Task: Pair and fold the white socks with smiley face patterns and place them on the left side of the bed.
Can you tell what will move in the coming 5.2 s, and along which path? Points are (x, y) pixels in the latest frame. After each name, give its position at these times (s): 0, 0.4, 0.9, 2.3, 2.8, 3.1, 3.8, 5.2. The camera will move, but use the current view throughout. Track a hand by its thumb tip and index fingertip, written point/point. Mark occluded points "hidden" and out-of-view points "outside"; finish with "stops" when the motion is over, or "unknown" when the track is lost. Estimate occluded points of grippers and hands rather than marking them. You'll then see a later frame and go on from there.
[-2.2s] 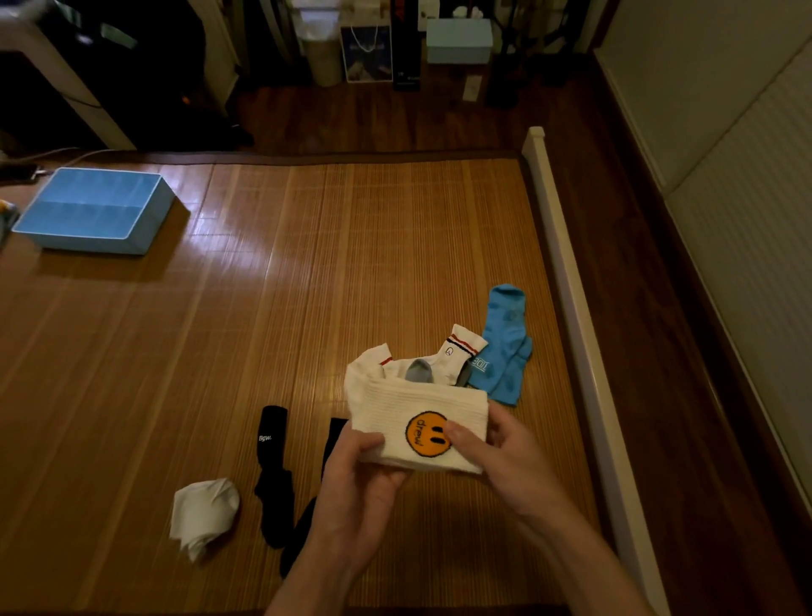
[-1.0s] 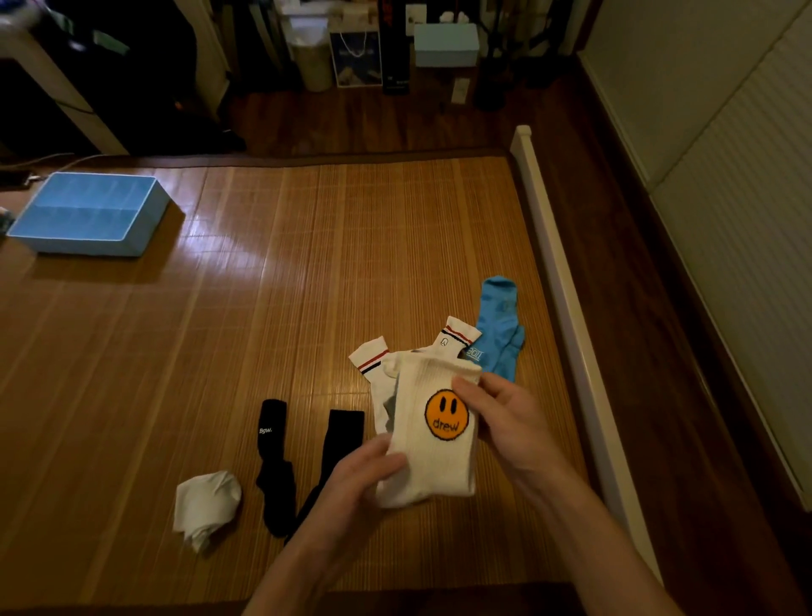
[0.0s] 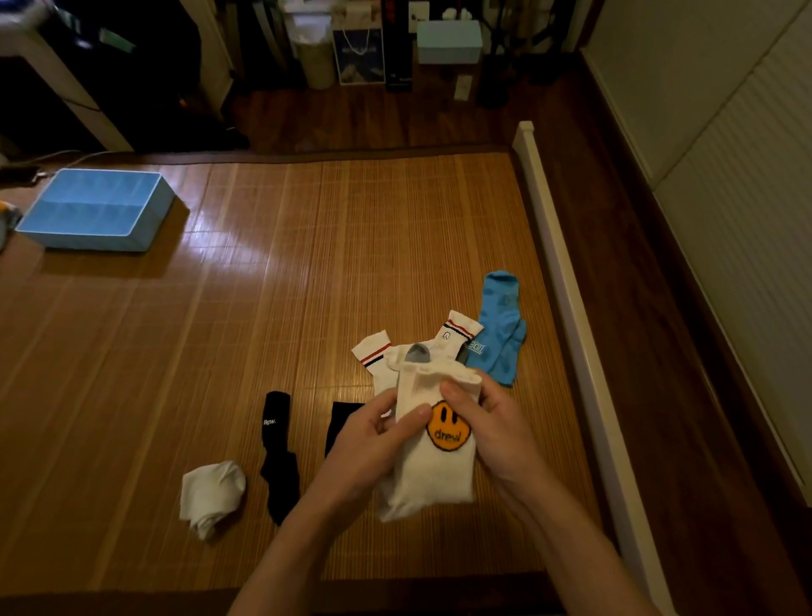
white smiley face socks: (434, 441) (432, 451) (419, 437) (435, 441) (434, 446) (431, 444) (420, 456) (419, 433)
left hand: (427, 406)/(432, 394) (415, 417)/(429, 414) (406, 395)/(413, 373) (415, 396)/(438, 403) (416, 390)/(435, 394) (418, 406)/(432, 387) (418, 402)/(438, 418) (422, 453)/(404, 393)
right hand: (440, 381)/(434, 370) (436, 382)/(431, 374) (428, 387)/(426, 361) (452, 399)/(441, 369) (464, 392)/(431, 394) (444, 411)/(435, 381) (427, 434)/(419, 408) (405, 473)/(413, 390)

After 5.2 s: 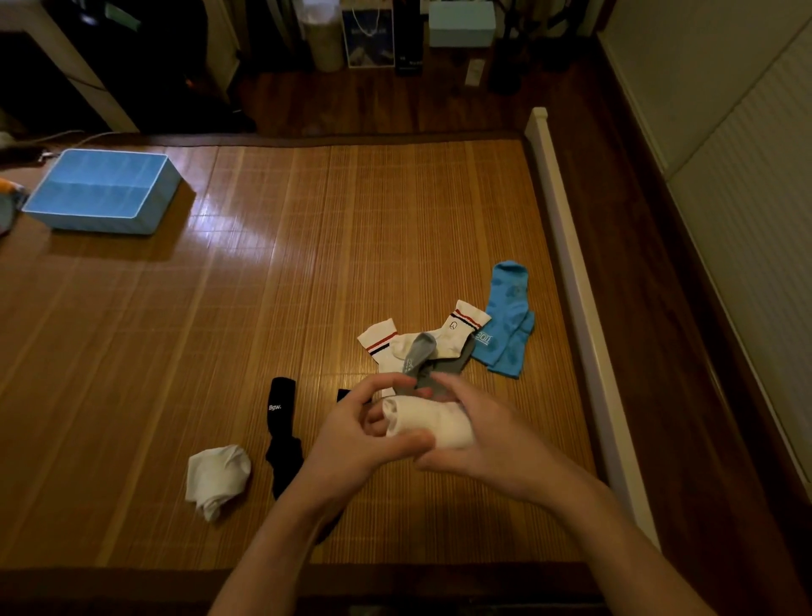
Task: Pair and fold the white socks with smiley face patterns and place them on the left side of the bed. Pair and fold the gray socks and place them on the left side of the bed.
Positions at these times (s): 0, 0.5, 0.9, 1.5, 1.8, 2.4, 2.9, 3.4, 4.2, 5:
white smiley face socks: (429, 422) (412, 410) (369, 427) (286, 461) (203, 527) (187, 479) (170, 474) stops
gray ankle sock: (419, 354) (419, 354) (419, 354) (419, 354) (419, 354) (419, 354) (419, 354) (419, 354) (421, 369) (525, 397)
left hand: (431, 441)/(413, 381) (416, 426)/(404, 392) (359, 406)/(376, 418) (255, 432)/(270, 434) (176, 508)/(169, 511) (185, 473)/(163, 453) (178, 448)/(178, 430) (362, 418)/(369, 415) (390, 375)/(410, 391) (449, 379)/(439, 375)
right hand: (414, 462)/(422, 378) (389, 453)/(396, 428) (333, 453)/(328, 455) (259, 475)/(285, 450) (318, 477)/(319, 480) (341, 471)/(334, 473) (349, 428)/(341, 429) (410, 412)/(405, 408) (422, 367)/(420, 362) (540, 382)/(533, 371)

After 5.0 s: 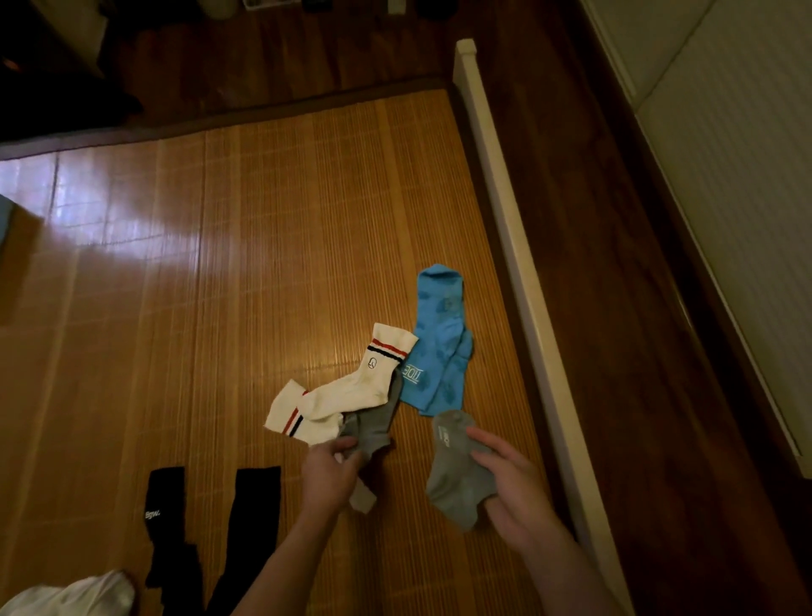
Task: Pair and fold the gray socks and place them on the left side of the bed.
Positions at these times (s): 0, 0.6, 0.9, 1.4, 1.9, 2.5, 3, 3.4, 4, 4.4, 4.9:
gray ankle sock: (457, 467) (402, 448) (383, 498) (389, 569) (356, 540) (308, 576) (281, 583) (290, 581) (231, 579) (238, 561) (240, 570)
gray ankle sock: (370, 425) (339, 443) (303, 489) (266, 513) (243, 512) (248, 513) (261, 498) (277, 543) (246, 557) (251, 543) (255, 549)
left hand: (363, 451)/(355, 439) (329, 472)/(321, 456) (271, 490)/(265, 491) (208, 520)/(222, 516) (179, 529)/(209, 507) (188, 531)/(222, 527) (203, 565)/(258, 545) (194, 563)/(246, 536) (136, 557)/(191, 508) (124, 553)/(179, 519) (121, 597)/(164, 564)
right hand: (471, 452)/(465, 432) (424, 482)/(413, 420) (390, 485)/(386, 477) (365, 509)/(352, 507) (337, 518)/(334, 528) (281, 563)/(289, 517) (256, 559)/(262, 533) (261, 548)/(272, 532) outside/(234, 565) (251, 602)/(273, 566) (281, 569)/(283, 553)

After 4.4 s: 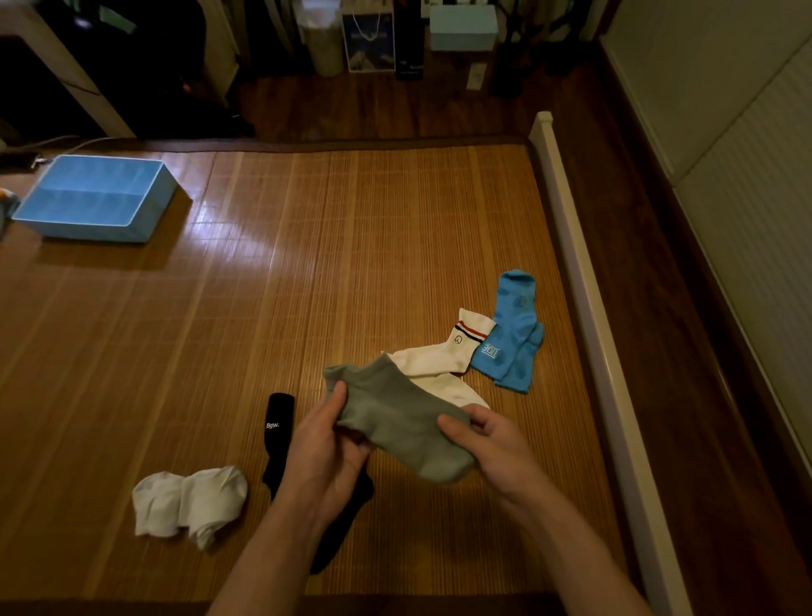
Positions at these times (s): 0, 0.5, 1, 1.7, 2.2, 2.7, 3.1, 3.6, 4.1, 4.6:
gray ankle sock: (401, 419) (399, 428) (439, 442) (478, 520) (465, 480) (465, 472) (465, 472) (461, 474) (419, 416) (408, 413)
gray ankle sock: (395, 423) (394, 431) (435, 446) (473, 523) (461, 482) (462, 474) (462, 474) (459, 477) (421, 425) (408, 417)
left hand: (345, 383)/(369, 378) (333, 417)/(352, 410) (396, 425)/(392, 408) (486, 491)/(486, 502) (469, 445)/(474, 426) (460, 417)/(473, 406) (460, 413)/(473, 399) (453, 421)/(472, 415) (370, 381)/(397, 377) (353, 390)/(382, 383)
right hand: (438, 420)/(436, 417) (451, 410)/(451, 402) (475, 386)/(468, 376) (447, 440)/(439, 418) (472, 421)/(474, 398) (480, 414)/(484, 386) (478, 415)/(478, 401) (469, 408)/(473, 393) (450, 433)/(448, 430) (455, 444)/(452, 427)

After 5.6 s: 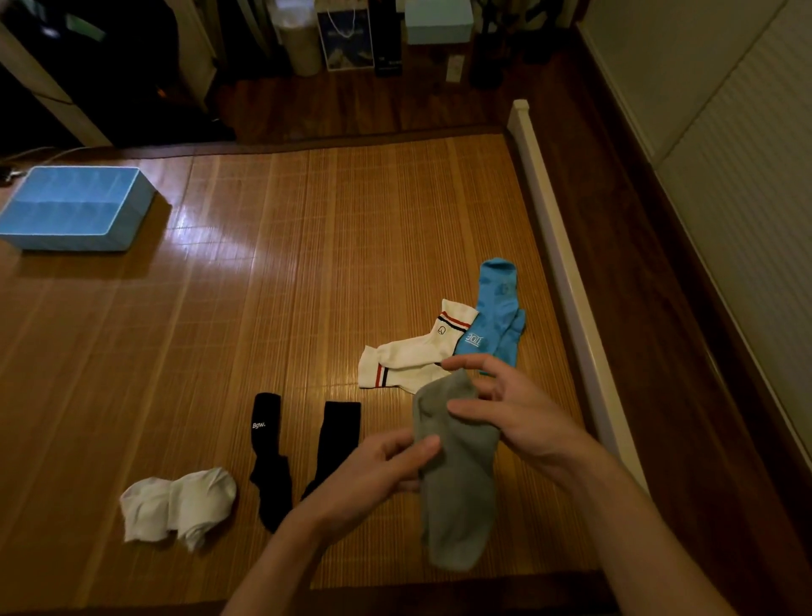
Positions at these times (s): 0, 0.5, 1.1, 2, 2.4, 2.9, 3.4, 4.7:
gray ankle sock: (455, 470) (434, 448) (435, 450) (423, 455) (421, 461) (411, 447) (414, 456) (421, 457)
gray ankle sock: (453, 472) (432, 451) (434, 452) (421, 456) (420, 463) (411, 449) (414, 457) (421, 458)
left hand: (443, 433)/(455, 436) (410, 408)/(424, 390) (413, 403)/(434, 395) (405, 400)/(430, 412) (403, 396)/(424, 406) (401, 407)/(410, 381) (412, 429)/(408, 398) (409, 423)/(419, 405)
right hand: (445, 405)/(443, 364) (439, 400)/(430, 391) (435, 394)/(431, 370) (429, 408)/(418, 381) (423, 427)/(407, 400) (428, 420)/(414, 394) (431, 430)/(413, 407) (415, 425)/(413, 405)

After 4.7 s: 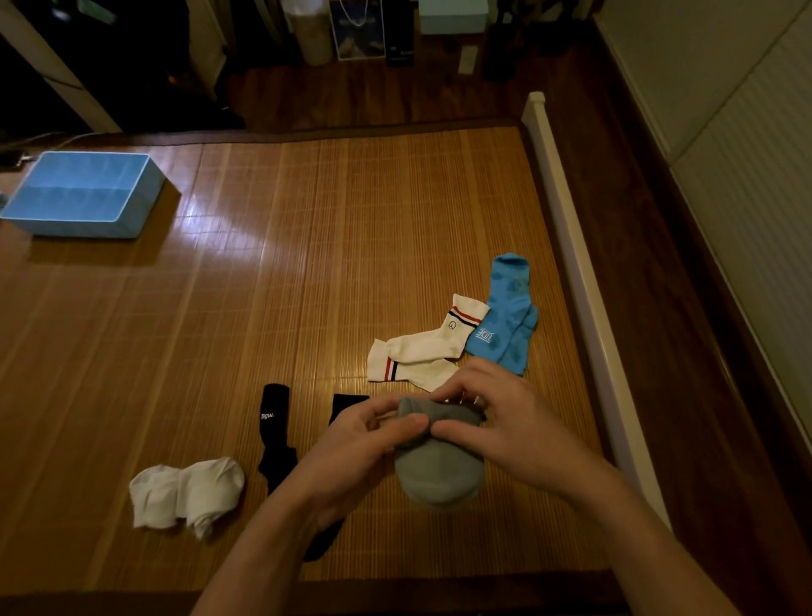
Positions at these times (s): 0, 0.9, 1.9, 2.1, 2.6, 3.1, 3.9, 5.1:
gray ankle sock: (439, 453) (436, 438) (429, 415) (435, 415) (435, 425) (441, 426) (388, 425) (172, 442)
gray ankle sock: (439, 455) (436, 440) (429, 417) (435, 417) (435, 425) (441, 426) (388, 425) (172, 442)
left hand: (426, 418)/(436, 400) (422, 411)/(437, 406) (420, 392)/(443, 393) (424, 403)/(433, 387) (445, 435)/(420, 356) (447, 415)/(448, 401) (380, 423)/(406, 424) (164, 453)/(168, 433)
right hand: (433, 421)/(431, 400) (438, 429)/(435, 399) (433, 420)/(432, 385) (434, 422)/(436, 397) (433, 458)/(426, 402) (432, 423)/(429, 402) (376, 437)/(391, 430) (344, 433)/(338, 434)

